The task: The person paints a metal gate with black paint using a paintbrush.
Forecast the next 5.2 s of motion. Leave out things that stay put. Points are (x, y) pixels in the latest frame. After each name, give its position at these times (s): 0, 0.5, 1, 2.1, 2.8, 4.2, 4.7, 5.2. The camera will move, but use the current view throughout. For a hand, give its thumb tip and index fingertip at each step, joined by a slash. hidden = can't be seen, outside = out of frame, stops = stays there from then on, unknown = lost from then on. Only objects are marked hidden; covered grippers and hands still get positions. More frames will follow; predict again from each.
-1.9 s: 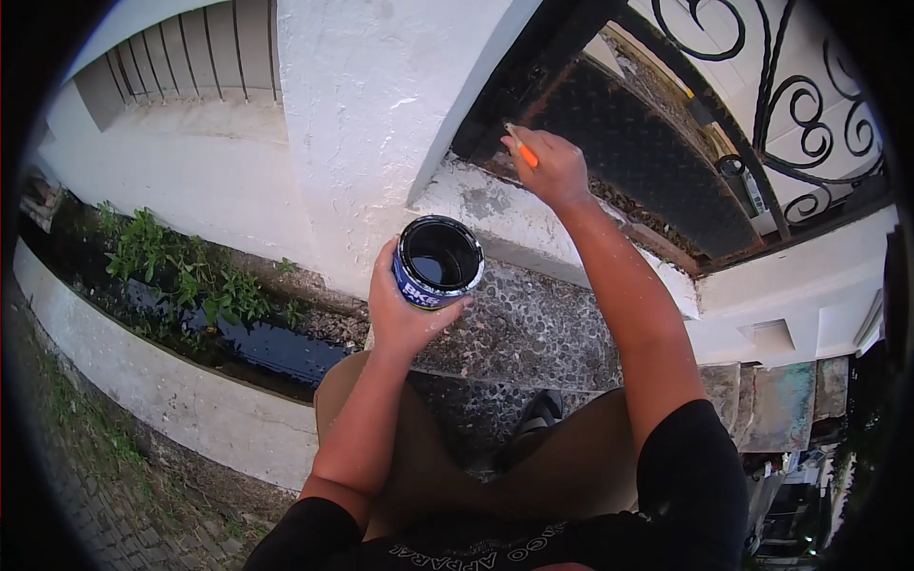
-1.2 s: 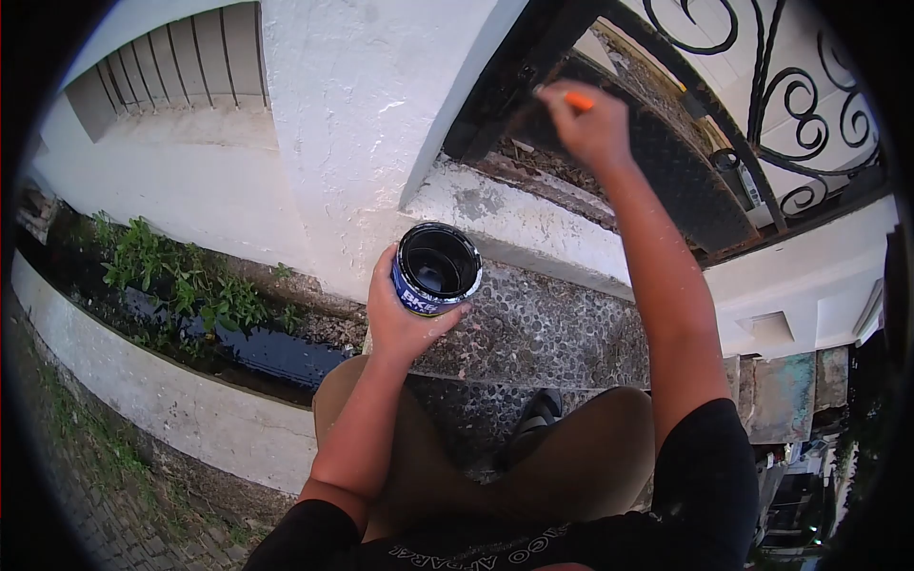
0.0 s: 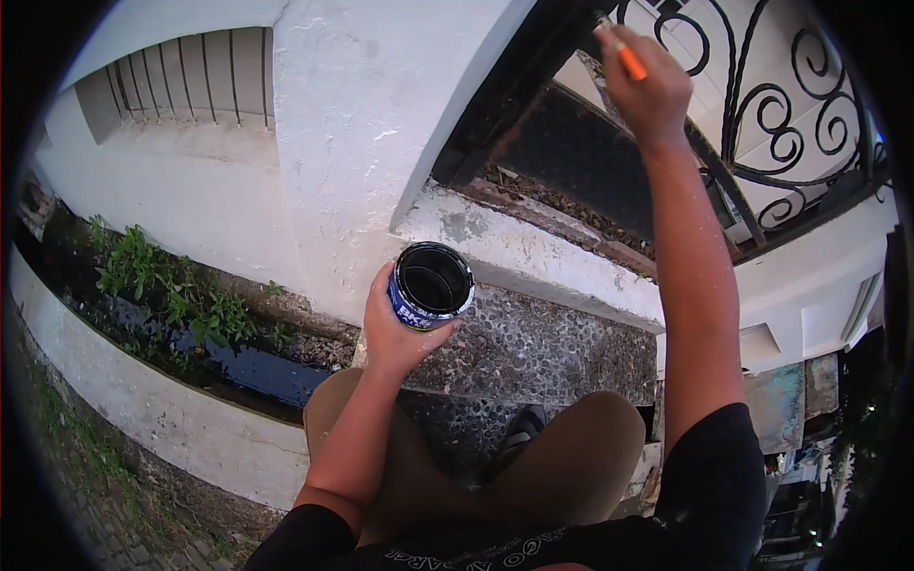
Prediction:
blue can of black paint: (430, 285) (432, 285) (437, 287) (419, 278) (410, 276) (414, 278) stops
paintbrush with orange-tipped handle: (615, 41) (539, 211) (503, 250) (542, 261) (518, 168) (488, 188) stops
left hand: (456, 321)/(392, 264) (450, 320)/(393, 259) (448, 323)/(402, 264) (439, 313)/(379, 257) (432, 307)/(366, 258) (438, 312)/(370, 258) unknown
right hand: (591, 44)/(599, 37) (544, 186)/(539, 197) (492, 238)/(497, 248) (557, 259)/(548, 253) (507, 168)/(509, 166) (476, 195)/(483, 190) stops

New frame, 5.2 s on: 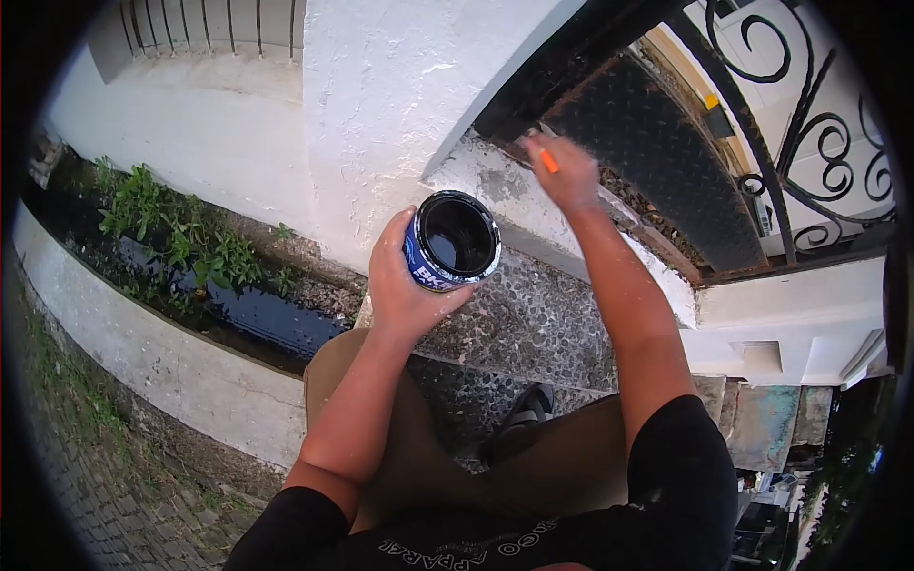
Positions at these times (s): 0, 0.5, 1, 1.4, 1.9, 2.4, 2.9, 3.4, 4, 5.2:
blue can of black paint: (453, 241) (456, 243) (458, 243) (460, 240) (451, 236) (437, 229) (433, 229) (431, 230) (431, 228) (438, 231)
paintbrush with orange-tipped handle: (538, 147) (590, 130) (557, 218) (557, 201) (561, 197) (575, 193) (542, 146) (522, 165) (526, 163) (512, 167)
left hand: (472, 280)/(408, 211) (476, 283)/(410, 212) (466, 280)/(417, 210) (465, 280)/(422, 211) (460, 276)/(410, 206) (459, 267)/(394, 204) stops
right hand: (526, 147)/(535, 141) (568, 132)/(577, 127) (547, 198)/(542, 204) (553, 177)/(551, 192) (569, 184)/(560, 192) (601, 182)/(591, 181) (542, 141)/(543, 139) (512, 159)/(517, 155) (512, 159)/(519, 153) (504, 164)/(513, 158)

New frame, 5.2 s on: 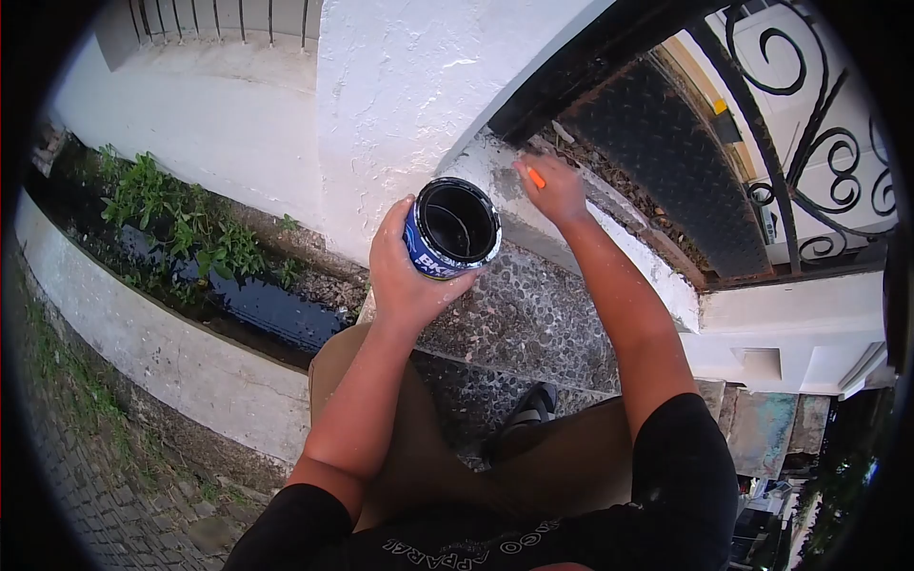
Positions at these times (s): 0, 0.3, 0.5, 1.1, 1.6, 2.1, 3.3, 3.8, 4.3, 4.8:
blue can of black paint: (453, 228) (454, 230) (455, 230) (452, 238) (468, 244) (475, 301) (645, 270) (633, 280) (591, 259) (522, 249)
paintbrush with orange-tipped handle: (527, 166) (540, 155) (540, 154) (529, 180) (532, 188) (646, 233) (728, 286) (741, 319) (721, 264) (651, 94)
left hand: (476, 267)/(407, 201) (478, 268)/(410, 203) (476, 268)/(409, 202) (479, 275)/(410, 212) (500, 283)/(422, 219) (504, 329)/(449, 261) (631, 304)/(641, 215) (623, 322)/(624, 221) (600, 320)/(549, 197) (561, 318)/(446, 193)
right hand: (518, 163)/(527, 157) (523, 161)/(531, 154) (529, 157)/(537, 152) (521, 180)/(529, 174) (524, 203)/(532, 196) (645, 247)/(651, 232) (736, 279)/(733, 282) (752, 338)/(752, 311) (754, 273)/(742, 260) (649, 93)/(651, 85)

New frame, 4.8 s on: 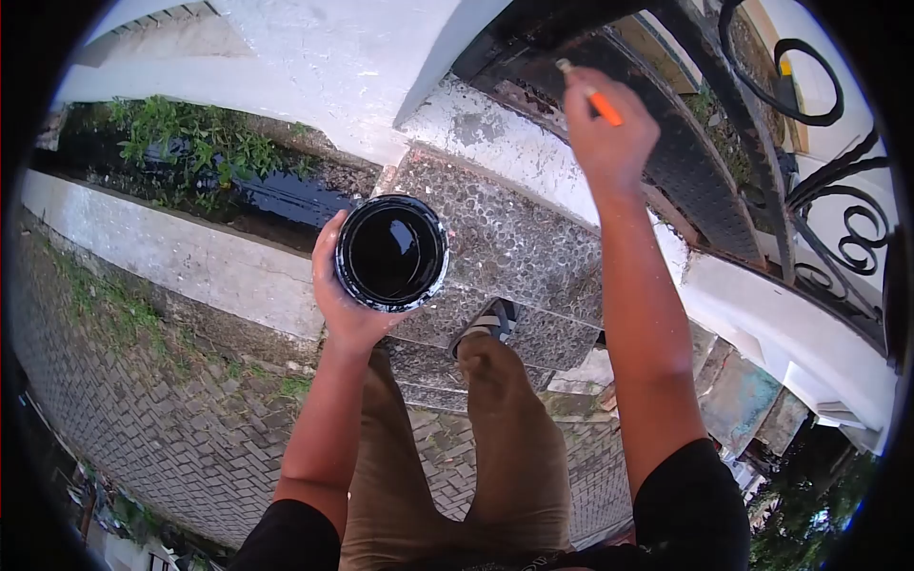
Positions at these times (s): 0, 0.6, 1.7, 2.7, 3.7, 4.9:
blue can of black paint: (391, 253) (394, 269) (407, 275) (407, 296) (439, 384) hidden
paintbrush with orange-tipped handle: (583, 86) (574, 108) (587, 104) (596, 99) (589, 159) hidden
left hand: (426, 294)/(330, 228) (425, 309)/(333, 243) (435, 313)/(345, 246) (435, 329)/(344, 268) (461, 403)/(364, 363) unknown
right hand: (579, 84)/(587, 74) (569, 95)/(578, 92) (569, 104)/(572, 96) (568, 107)/(569, 99) (581, 183)/(586, 174) unknown

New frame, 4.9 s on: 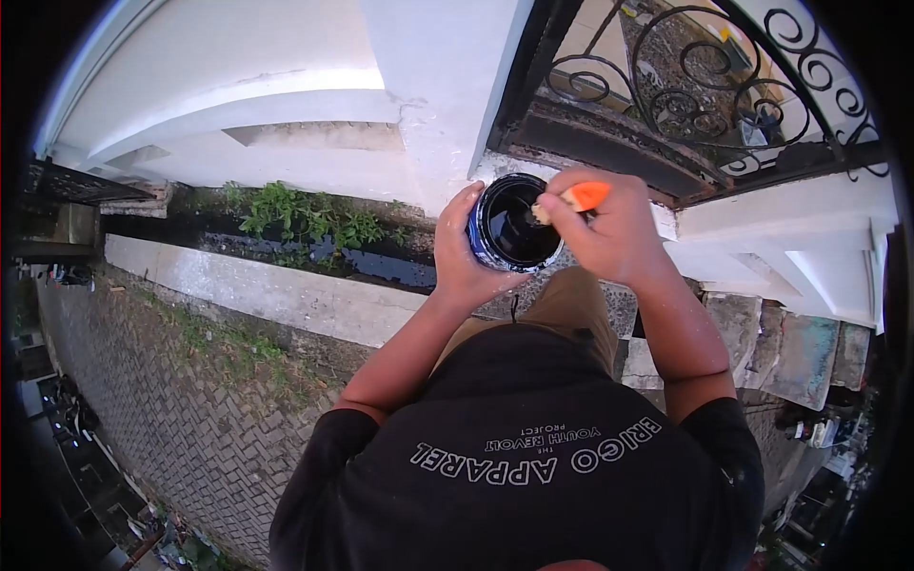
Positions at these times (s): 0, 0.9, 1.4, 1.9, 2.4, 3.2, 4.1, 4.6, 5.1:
blue can of black paint: (514, 224) (512, 194) (506, 145) (477, 174) (458, 189) (481, 180) (494, 174) (500, 155) (512, 134)
paintbrush with orange-tipped handle: (557, 207) (626, 189) (625, 170) (567, 73) (549, 98) (596, 102) (577, 144) (591, 133) (606, 102)
left hand: (529, 261)/(471, 191) (533, 233)/(472, 162) (531, 183)/(463, 122) (502, 199)/(441, 159) (485, 210)/(428, 177) (504, 208)/(444, 164) (509, 201)/(463, 153) (517, 184)/(468, 137) (531, 159)/(479, 120)
right hand: (552, 200)/(558, 200) (652, 192)/(642, 185) (648, 196)/(638, 180) (572, 83)/(568, 72) (550, 108)/(547, 97) (610, 97)/(603, 95) (591, 124)/(585, 132) (619, 117)/(605, 122) (624, 94)/(618, 105)

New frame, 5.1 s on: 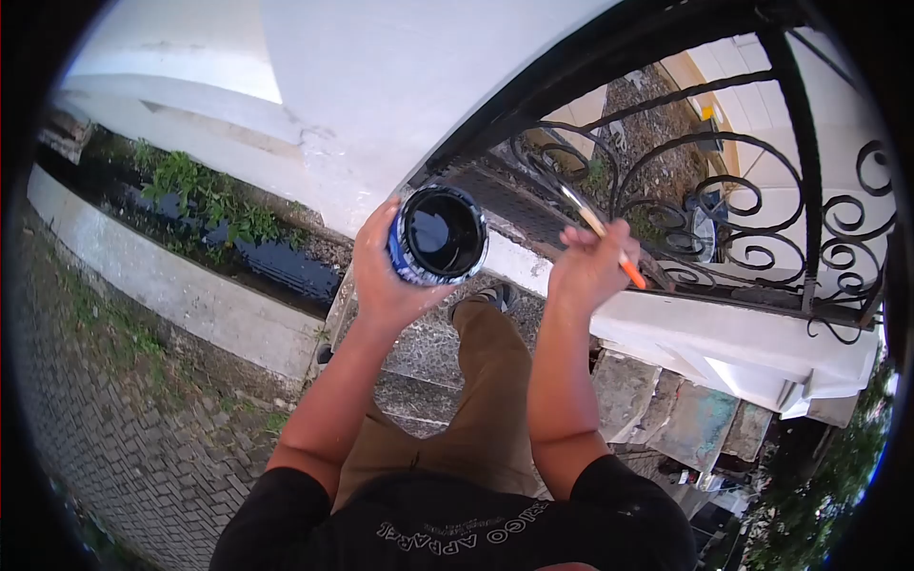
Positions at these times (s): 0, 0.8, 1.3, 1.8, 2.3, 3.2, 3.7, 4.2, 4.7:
blue can of black paint: (437, 236) (369, 283) (361, 293) (363, 292) (359, 294) (390, 280) (377, 264) (386, 247) (376, 256)
paintbrush with orange-tipped handle: (591, 221) (491, 183) (499, 195) (517, 165) (476, 193) (421, 290) (453, 289) (490, 253) (531, 176)
left hand: (453, 273)/(393, 206) (394, 314)/(329, 260) (386, 327)/(319, 271) (389, 327)/(322, 269) (382, 328)/(318, 272) (399, 297)/(365, 257) (392, 288)/(349, 244) (403, 276)/(352, 229) (396, 285)/(343, 238)
right hand: (621, 223)/(605, 231) (477, 177)/(495, 186) (492, 177)/(507, 191) (510, 148)/(517, 169) (473, 180)/(477, 193) (415, 288)/(423, 289) (464, 290)/(474, 290) (522, 260)/(513, 264) (519, 168)/(521, 182)

